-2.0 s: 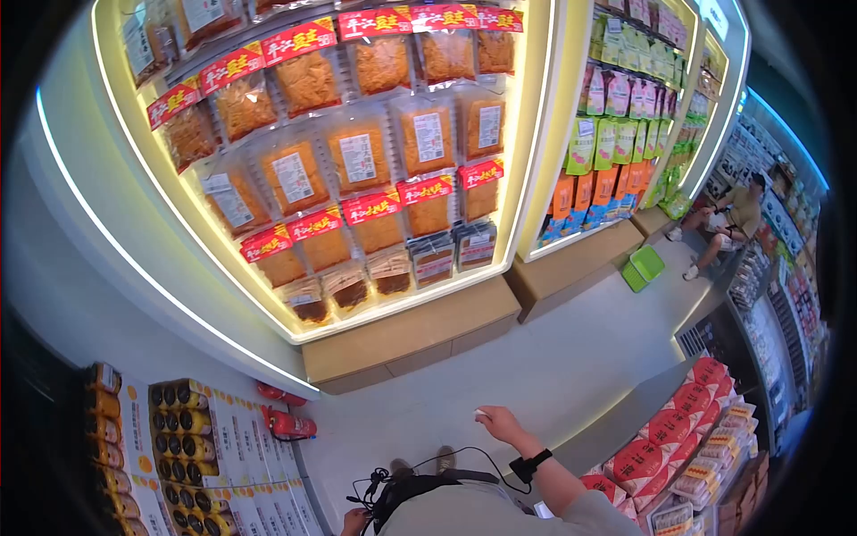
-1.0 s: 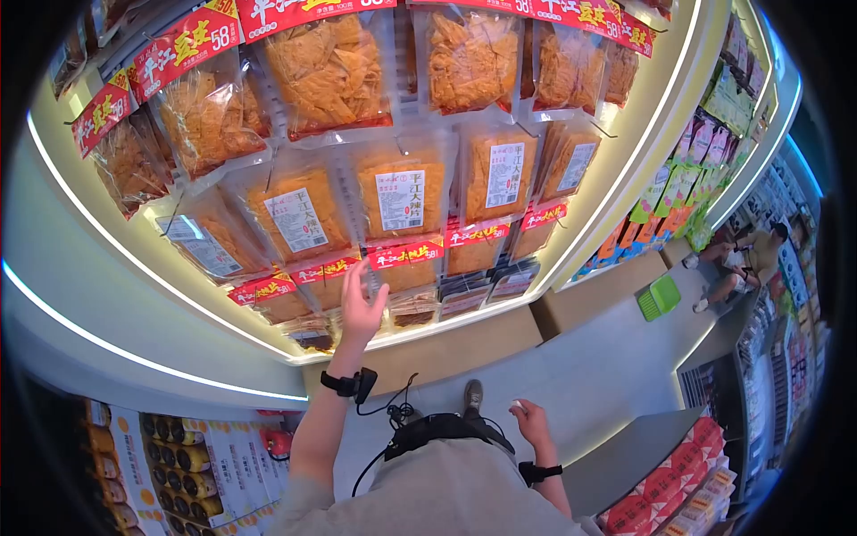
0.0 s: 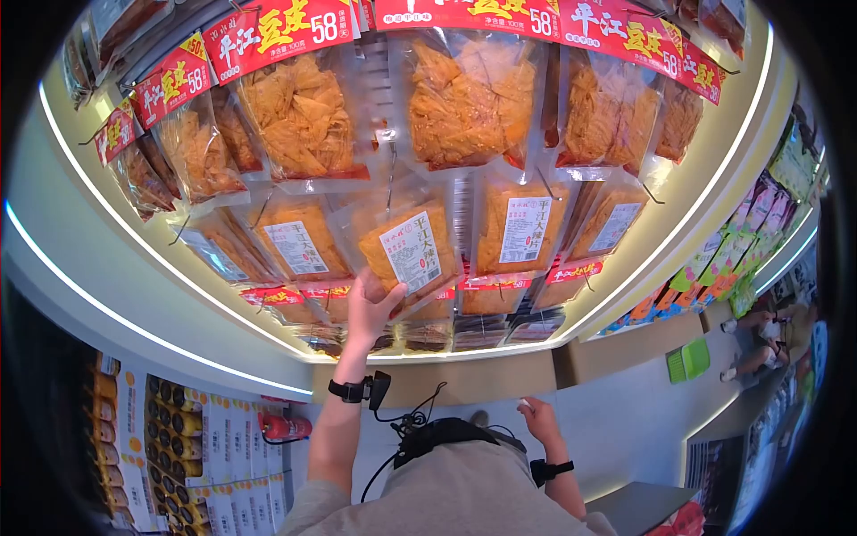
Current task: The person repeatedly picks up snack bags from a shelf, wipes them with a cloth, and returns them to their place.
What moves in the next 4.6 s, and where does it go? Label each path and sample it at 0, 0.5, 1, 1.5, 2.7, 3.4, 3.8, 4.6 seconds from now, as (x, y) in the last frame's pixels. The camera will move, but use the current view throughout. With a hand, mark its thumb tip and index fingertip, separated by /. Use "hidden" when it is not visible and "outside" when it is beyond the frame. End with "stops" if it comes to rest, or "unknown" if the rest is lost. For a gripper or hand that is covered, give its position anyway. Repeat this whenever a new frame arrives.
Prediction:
small white cloth: (522, 402) (514, 388) (433, 371) (345, 361) (333, 407) (438, 433) (442, 431) (432, 424)
orange snack bag with white label: (408, 249) (411, 282) (404, 303) (376, 341) (346, 368) (401, 293) (399, 282) (394, 245)
left hand: (398, 281)/(383, 265) (390, 320)/(393, 299) (374, 338)/(375, 303) (353, 377)/(353, 345) (324, 401)/(314, 361) (373, 323)/(369, 276) (374, 310)/(366, 266) (284, 270)/(247, 254)
right hand: (522, 406)/(522, 403) (509, 392)/(510, 382) (450, 383)/(429, 363) (368, 386)/(344, 361) (358, 421)/(330, 403) (447, 442)/(442, 433) (450, 439)/(445, 431) (440, 430)/(434, 422)

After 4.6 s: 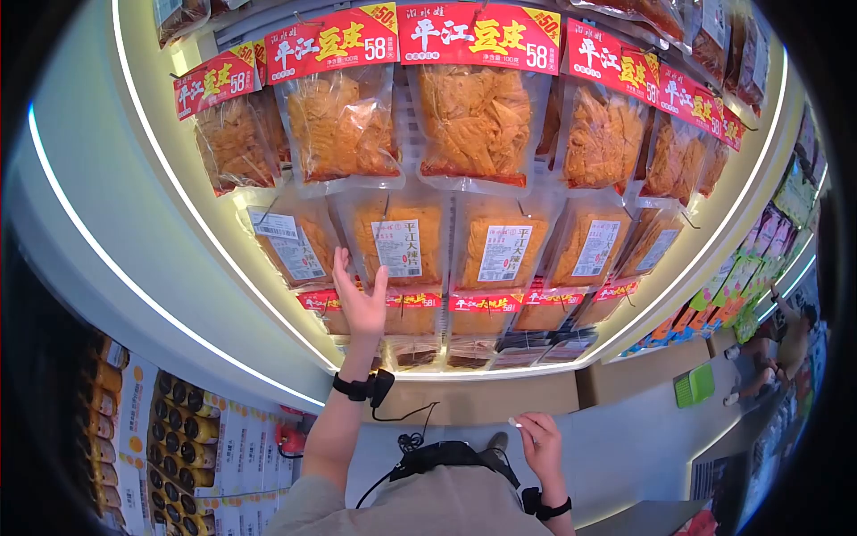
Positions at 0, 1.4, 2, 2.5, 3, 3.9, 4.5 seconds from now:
small white cloth: (516, 422) (513, 436) (512, 424) (472, 360) (473, 382) (469, 437) (495, 435)
orange snack bag with white label: (396, 247) (397, 275) (411, 305) (468, 393) (457, 398) (401, 315) (397, 287)
left hand: (382, 269)/(340, 249) (386, 308)/(382, 292) (395, 341)/(385, 314) (450, 434)/(444, 402) (433, 440)/(414, 391) (391, 352)/(371, 317) (387, 317)/(368, 280)
right hand: (522, 427)/(519, 419) (521, 440)/(517, 433) (523, 430)/(519, 421) (491, 383)/(484, 356) (492, 408)/(487, 385) (483, 443)/(473, 435) (502, 440)/(499, 433)

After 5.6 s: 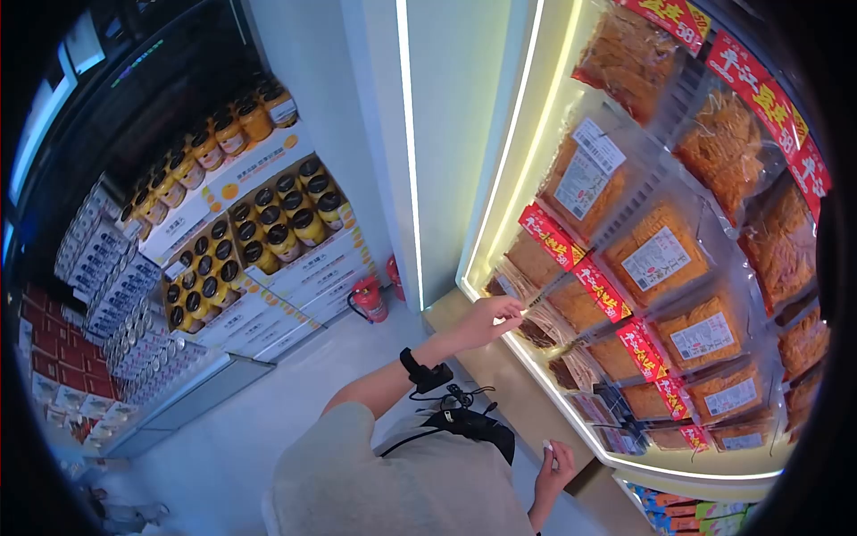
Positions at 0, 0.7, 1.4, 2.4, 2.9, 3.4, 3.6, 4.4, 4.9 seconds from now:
small white cloth: (548, 446) (550, 444) (589, 476) (595, 441) (595, 439) (594, 438) (592, 437) (590, 437) (583, 454)
tofu skin bag with red header: (730, 141) (730, 141) (730, 141) (735, 137) (742, 141) (744, 141) (750, 141) (735, 137) (737, 138)
left hand: (518, 319)/(521, 306) (432, 388)/(428, 379) (554, 412)/(557, 397) (728, 168)/(692, 94) (733, 188)/(720, 156) (727, 171)/(716, 126) (732, 169)/(720, 123) (718, 164)/(707, 136) (681, 260)/(682, 234)
right hand: (550, 450)/(553, 442) (555, 446)/(556, 441) (591, 480)/(594, 475) (596, 447)/(597, 440) (597, 445)/(599, 440) (595, 442)/(598, 436) (592, 441)/(595, 436) (589, 440)/(592, 434) (582, 460)/(587, 454)

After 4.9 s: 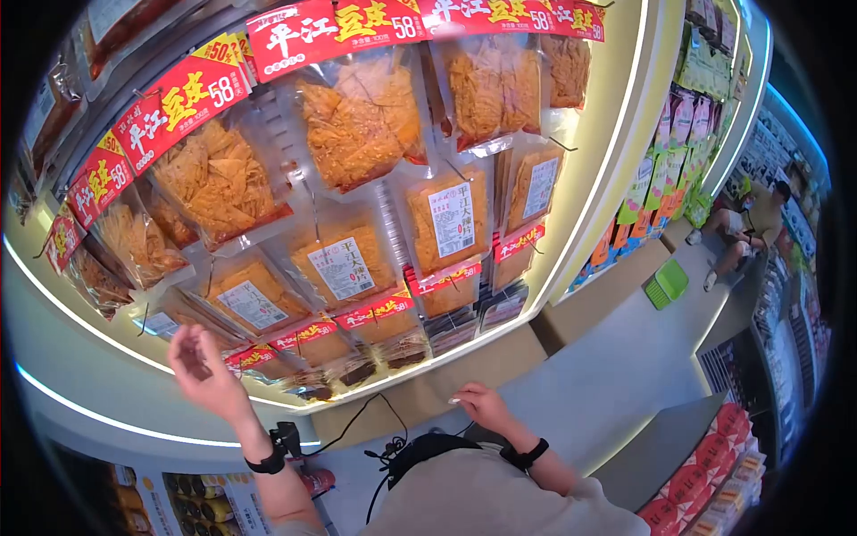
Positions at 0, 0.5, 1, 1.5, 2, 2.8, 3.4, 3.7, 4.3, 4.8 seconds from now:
small white cloth: (454, 401) (531, 375) (563, 351) (551, 355) (564, 332) (567, 291) (579, 318) (570, 345) (571, 359) (583, 333)
orange snack bag with white label: (450, 218) (450, 218) (461, 223) (482, 250) (516, 282) (563, 303) (537, 304) (526, 315) (540, 307) (568, 305)
left hand: (208, 333)/(189, 323) (453, 277)/(407, 258) (467, 259)/(456, 251) (479, 296)/(469, 282) (509, 329)/(493, 311) (558, 349)/(533, 328) (541, 354)/(492, 338) (535, 364)/(482, 353) (549, 355)/(501, 347) (564, 359)/(531, 340)
right hand: (461, 403)/(455, 397) (535, 376)/(531, 370) (569, 350)/(565, 346) (556, 356)/(552, 352) (570, 335)/(565, 329) (575, 291)/(568, 271) (589, 330)/(587, 311) (577, 356)/(574, 340) (580, 354)/(580, 342) (590, 332)/(590, 325)

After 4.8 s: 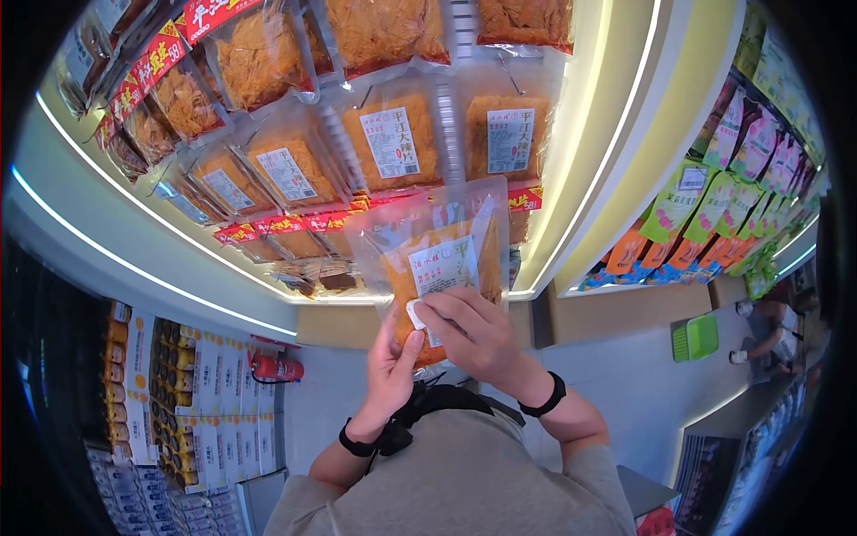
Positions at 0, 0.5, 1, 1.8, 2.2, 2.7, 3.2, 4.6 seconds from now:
small white cloth: (416, 314) (409, 266) (534, 283) (518, 350) (502, 344) (495, 345) (548, 355) (565, 351)
orange snack bag with white label: (442, 277) (426, 290) (372, 218) (386, 187) (383, 156) stops
orange snack bag with white label: (509, 139) (509, 139) (509, 139) (509, 139) (509, 139) (509, 139) (509, 139) (548, 187)
left hand: (418, 335)/(399, 297) (400, 341)/(389, 306) (347, 259)/(340, 225) (359, 223)/(361, 197) (366, 192)/(364, 172) (420, 224)/(413, 184) (489, 181)/(474, 162) (521, 247)/(519, 228)
right hand: (441, 320)/(422, 307) (431, 280)/(415, 260) (538, 290)/(539, 280) (516, 353)/(520, 347) (497, 345)/(505, 336) (494, 347)/(497, 340) (545, 351)/(544, 346) (564, 349)/(558, 344)

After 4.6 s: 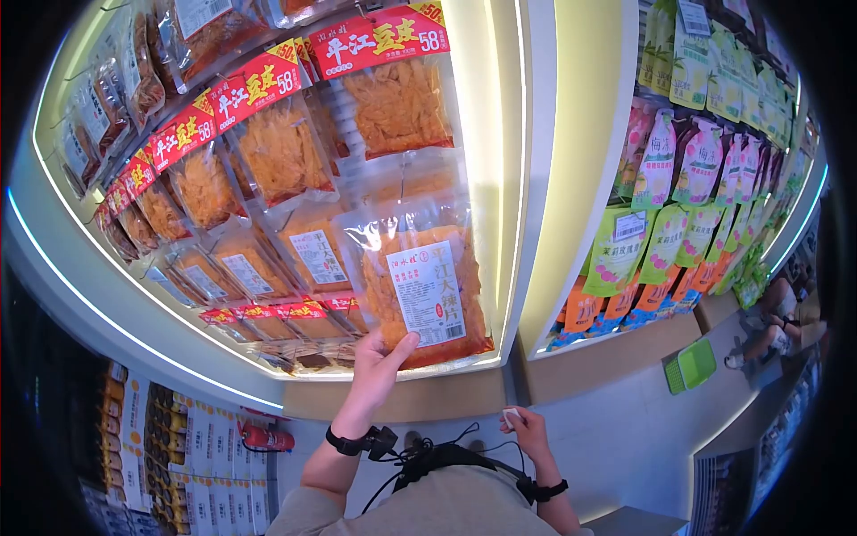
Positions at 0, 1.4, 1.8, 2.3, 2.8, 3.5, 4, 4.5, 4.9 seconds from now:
small white cloth: (510, 417) (417, 354) (427, 388) (440, 416) (509, 408) (482, 411) (467, 413) (390, 397) (342, 407)
orange snack bag with white label: (422, 285) (461, 351) (435, 343) (403, 309) (419, 280) (423, 237) stops
left hand: (413, 337)/(415, 319) (445, 405)/(440, 377) (424, 394)/(415, 367) (400, 356)/(388, 330) (414, 325)/(402, 293) (415, 265)/(413, 255) (335, 307)/(317, 289) (250, 288)/(230, 279) (247, 296)/(230, 280)
right hand: (509, 415)/(504, 411) (441, 367)/(423, 349) (452, 395)/(431, 381) (454, 421)/(442, 410) (508, 411)/(510, 402) (483, 414)/(482, 407) (469, 416)/(468, 409) (391, 401)/(390, 392) (344, 409)/(343, 401)

